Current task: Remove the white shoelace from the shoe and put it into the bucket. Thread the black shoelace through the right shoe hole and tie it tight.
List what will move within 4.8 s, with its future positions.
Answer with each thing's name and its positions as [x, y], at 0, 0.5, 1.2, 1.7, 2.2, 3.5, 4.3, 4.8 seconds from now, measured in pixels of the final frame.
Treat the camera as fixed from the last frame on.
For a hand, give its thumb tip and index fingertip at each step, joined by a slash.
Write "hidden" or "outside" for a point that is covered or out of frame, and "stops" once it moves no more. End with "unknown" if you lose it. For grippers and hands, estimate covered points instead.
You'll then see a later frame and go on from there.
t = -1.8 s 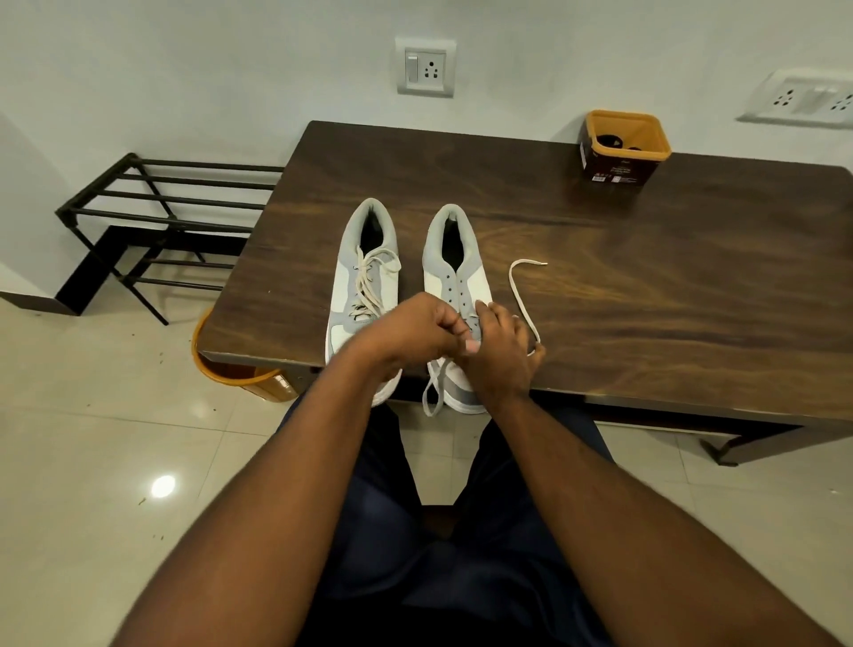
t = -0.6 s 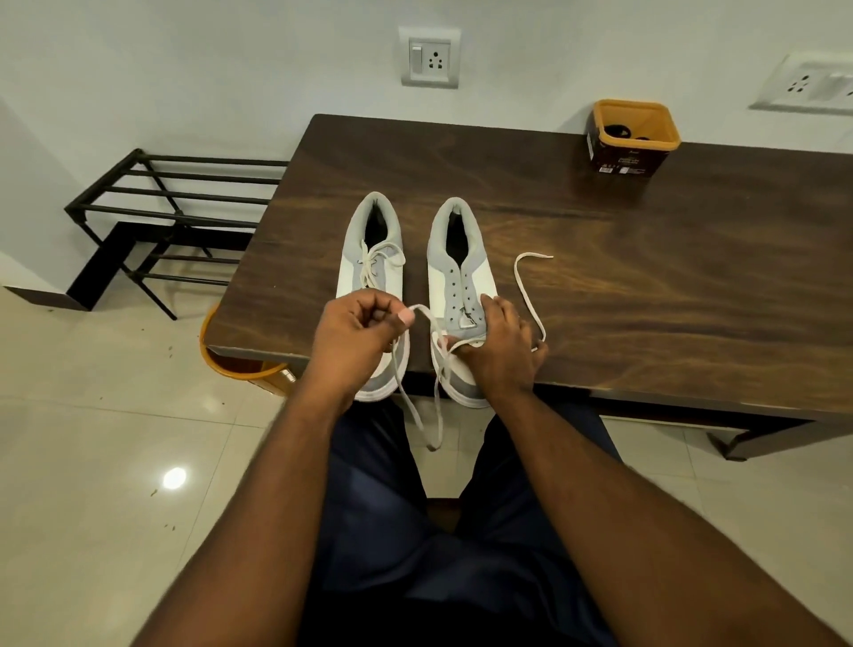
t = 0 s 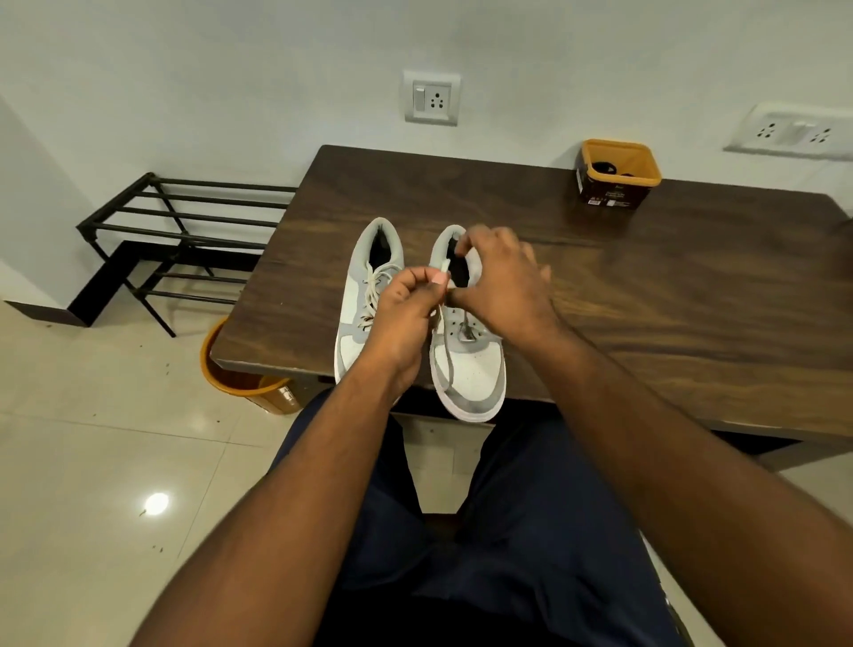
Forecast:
white shoelace: [444, 313] [439, 293] [438, 283] [465, 250] [343, 169] [226, 336] hidden hidden
left hand: [444, 279]/[449, 279] [430, 222]/[437, 222] [457, 236]/[464, 235] [429, 200]/[416, 172] [306, 120]/[346, 139] [187, 282]/[199, 283] [500, 169]/[498, 155] [567, 253]/[568, 197]
right hand: [445, 287]/[455, 252] [445, 256]/[450, 249] [451, 287]/[452, 277] [445, 214]/[446, 201] [395, 134]/[401, 120] [221, 273]/[209, 272] [518, 172]/[505, 165] [601, 195]/[603, 159]

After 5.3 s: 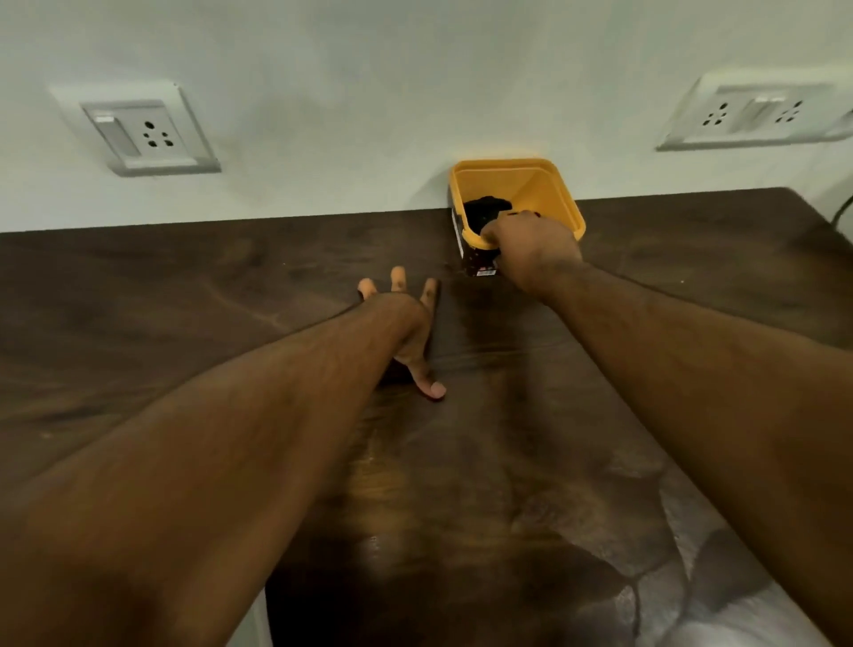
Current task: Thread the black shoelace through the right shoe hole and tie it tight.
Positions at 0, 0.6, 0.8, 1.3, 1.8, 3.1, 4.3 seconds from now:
orange and brown plastic tub: [513, 211] [589, 562] outside outside outside hidden hidden
left hand: [439, 394]/[432, 274] [426, 430]/[414, 409] [406, 571]/[413, 523] [429, 621]/[404, 551] outside/[396, 568] outside unknown
right hand: [504, 248]/[486, 237] [546, 602]/[504, 574] outside outside outside/[569, 584] outside outside

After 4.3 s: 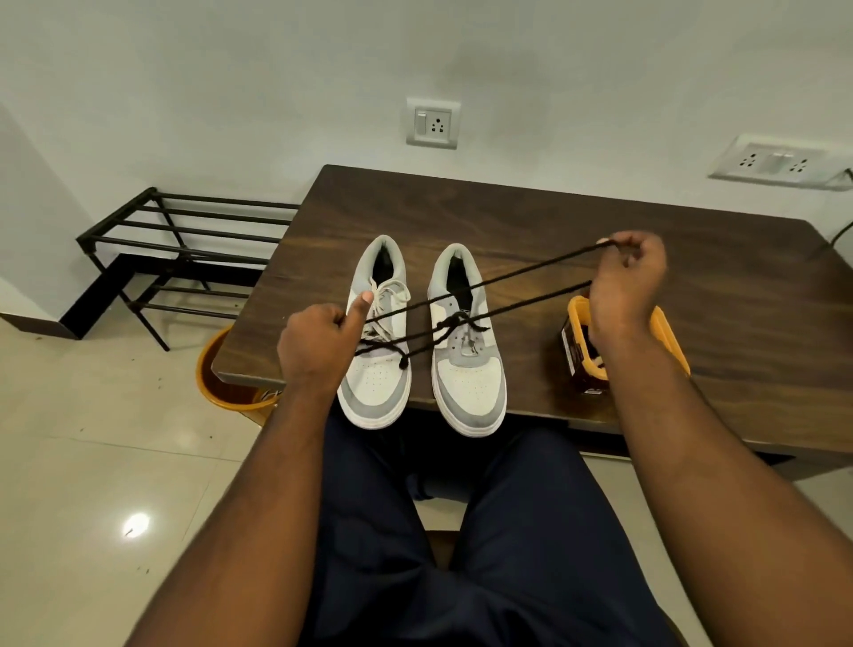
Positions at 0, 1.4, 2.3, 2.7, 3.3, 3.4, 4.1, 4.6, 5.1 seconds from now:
black shoelace: [456, 317] [466, 283] [422, 328] [417, 314] [407, 337] [404, 335] [403, 336] [398, 338] [396, 340]
left hand: [365, 290]/[335, 343] [419, 296]/[444, 247] [476, 348]/[465, 353] [370, 314]/[362, 308] [463, 339]/[464, 346] [464, 342]/[464, 350] [463, 355]/[474, 340] [464, 348]/[472, 338] [474, 350]/[470, 349]
right hand: [620, 250]/[615, 234] [485, 265]/[494, 266] [510, 341]/[522, 341] [529, 346]/[510, 331] [494, 351]/[490, 349] [503, 348]/[496, 349] [495, 347]/[487, 346] [485, 351]/[480, 347] [486, 352]/[487, 340]

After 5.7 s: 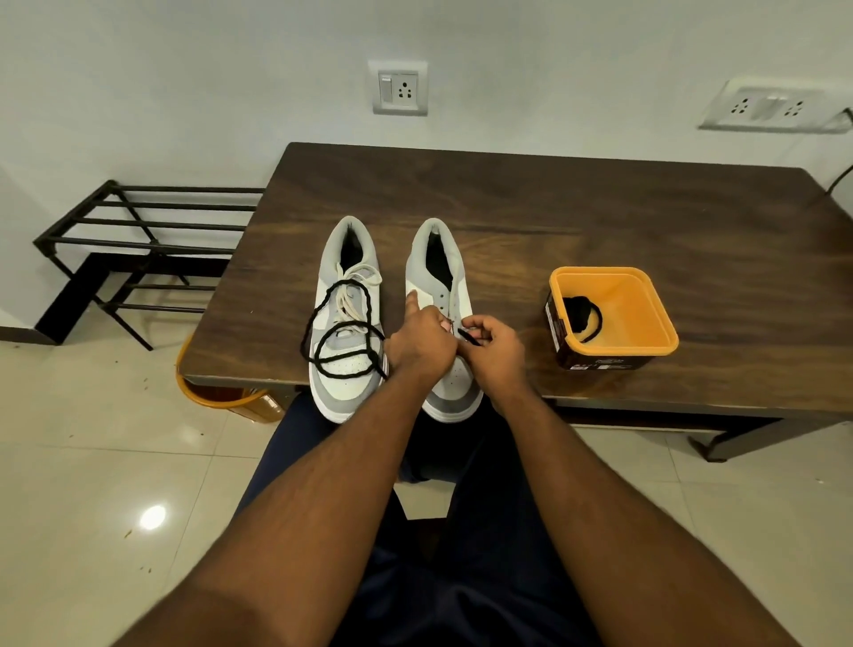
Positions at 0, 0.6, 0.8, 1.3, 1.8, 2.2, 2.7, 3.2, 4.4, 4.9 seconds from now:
black shoelace: [349, 336] [351, 327] [430, 292] [436, 307] [376, 332] [429, 339] [454, 305] [430, 256] [443, 297] [433, 357]
left hand: [442, 326]/[439, 322] [405, 286]/[416, 286] [370, 206]/[370, 209] [411, 258]/[423, 255] [436, 331]/[447, 323] [453, 323]/[454, 334] [437, 257]/[442, 257] [424, 156]/[411, 114] [422, 206]/[434, 191] [419, 358]/[413, 345]
right hand: [451, 341]/[459, 324] [442, 342]/[458, 325] [445, 342]/[460, 327] [444, 343]/[458, 330] [450, 346]/[466, 326] [441, 340]/[469, 326] [456, 333]/[474, 333] stops

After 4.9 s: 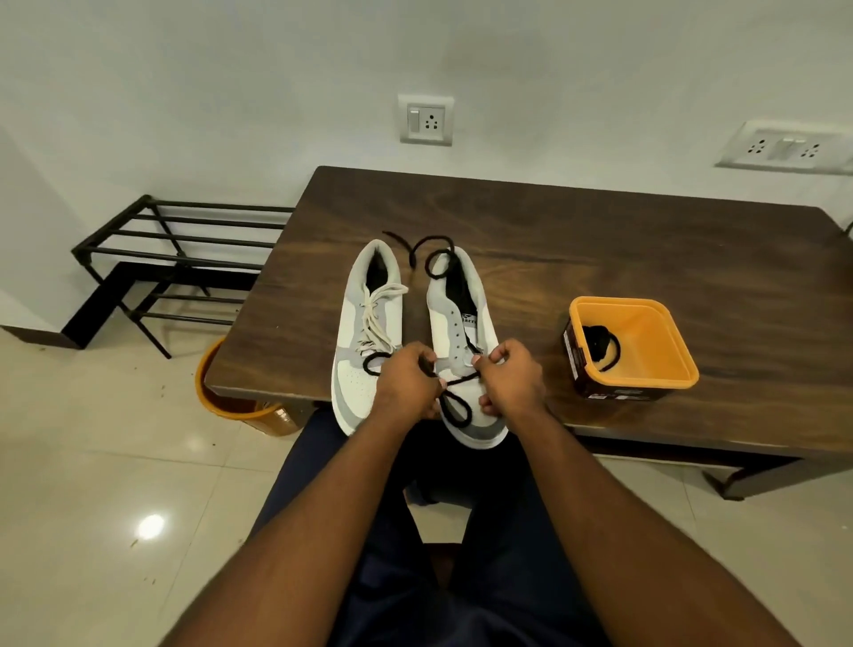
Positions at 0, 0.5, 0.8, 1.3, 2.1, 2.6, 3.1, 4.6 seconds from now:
black shoelace: [453, 380] [442, 382] [459, 362] [454, 356] [450, 367] [452, 373] stops
left hand: [440, 380]/[435, 367] [429, 386]/[429, 384] [445, 350]/[447, 354] [452, 373]/[449, 397] [434, 348]/[438, 355] [439, 355]/[444, 362] [446, 359]/[448, 368] [446, 356]/[447, 351]
right hand: [477, 355]/[493, 362] [481, 353]/[491, 360] [480, 347]/[491, 320] [470, 344]/[464, 333] [478, 345]/[470, 350] [460, 358]/[464, 371] [460, 357]/[461, 363] [469, 359]/[460, 350]

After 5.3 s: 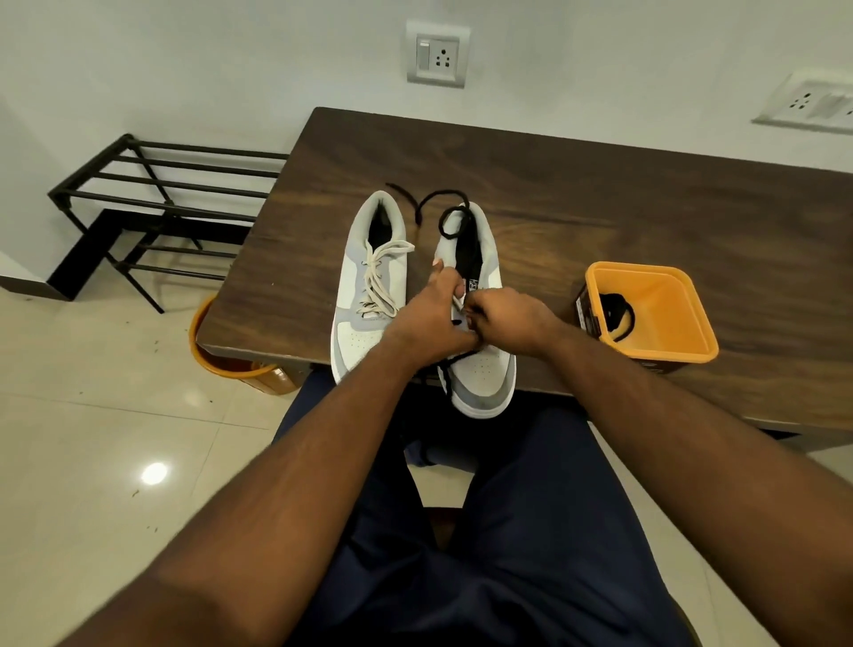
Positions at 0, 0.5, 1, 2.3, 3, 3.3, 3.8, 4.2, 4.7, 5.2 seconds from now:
black shoelace: [464, 300] [488, 246] [470, 254] [469, 269] [490, 255] [495, 277] [493, 283] [486, 263] stops
left hand: [479, 338]/[460, 299] [489, 339]/[458, 300] [487, 338]/[457, 295] [512, 343]/[436, 275] [506, 337]/[443, 286] [503, 334]/[447, 287] [506, 336]/[447, 288] [508, 338]/[446, 288] [504, 336]/[444, 290] [465, 292]/[471, 287]
right hand: [472, 313]/[474, 321] [533, 150]/[533, 148] [474, 313]/[469, 311] [475, 304]/[476, 302] [498, 289]/[501, 286] [487, 331]/[483, 326] [495, 298]/[485, 297] [473, 312]/[470, 310] [491, 225]/[501, 225] [539, 237]/[536, 238]

